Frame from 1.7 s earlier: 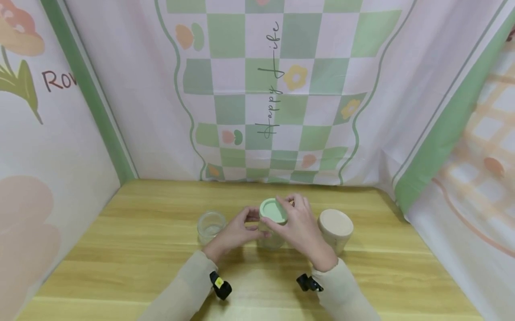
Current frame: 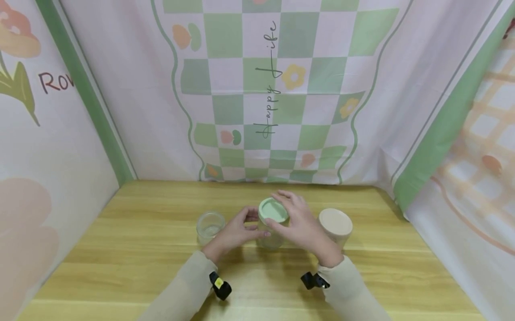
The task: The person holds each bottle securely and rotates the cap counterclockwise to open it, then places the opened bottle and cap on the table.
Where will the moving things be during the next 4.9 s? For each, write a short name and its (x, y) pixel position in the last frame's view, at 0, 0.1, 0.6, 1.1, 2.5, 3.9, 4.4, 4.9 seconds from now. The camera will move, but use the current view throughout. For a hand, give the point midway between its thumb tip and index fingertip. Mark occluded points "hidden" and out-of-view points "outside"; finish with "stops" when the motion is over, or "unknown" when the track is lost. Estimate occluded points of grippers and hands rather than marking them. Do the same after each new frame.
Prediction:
green jar lid: (274, 210) (274, 210) (274, 211) (273, 211) (273, 211) (275, 207) (278, 209) (289, 215)
right hand: (279, 207) (279, 206) (281, 208) (281, 210) (287, 202) (280, 206) (281, 206) (292, 211)

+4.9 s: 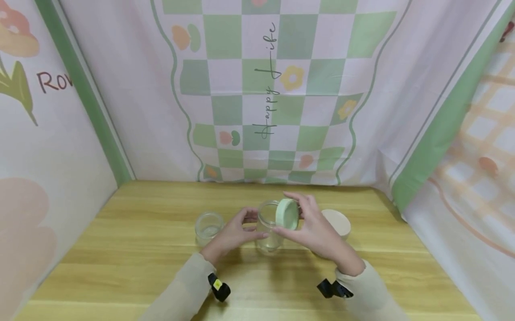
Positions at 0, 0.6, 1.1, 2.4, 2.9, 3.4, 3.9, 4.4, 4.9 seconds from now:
green jar lid: (287, 215) (290, 241) (280, 267) (275, 275) (275, 276) stops
left hand: (274, 222) (274, 222) (274, 222) (274, 223) (274, 223) (273, 219) (271, 212) (278, 207) (301, 212)
right hand: (290, 211) (294, 237) (289, 260) (284, 273) (283, 271) (286, 260) (294, 241) (304, 229) (322, 220)

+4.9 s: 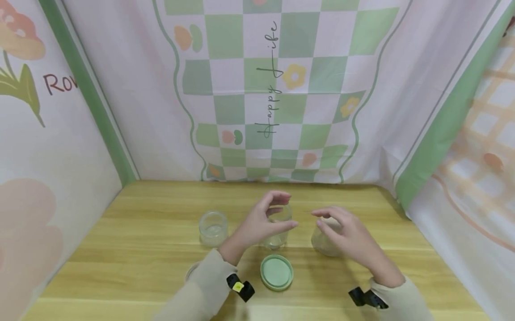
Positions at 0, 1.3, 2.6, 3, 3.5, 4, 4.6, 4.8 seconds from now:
left hand: (304, 210) (337, 231) (343, 231) stops
right hand: (326, 218) (345, 214) (340, 216) (340, 217) (341, 218) (342, 220) (346, 209) (346, 212)

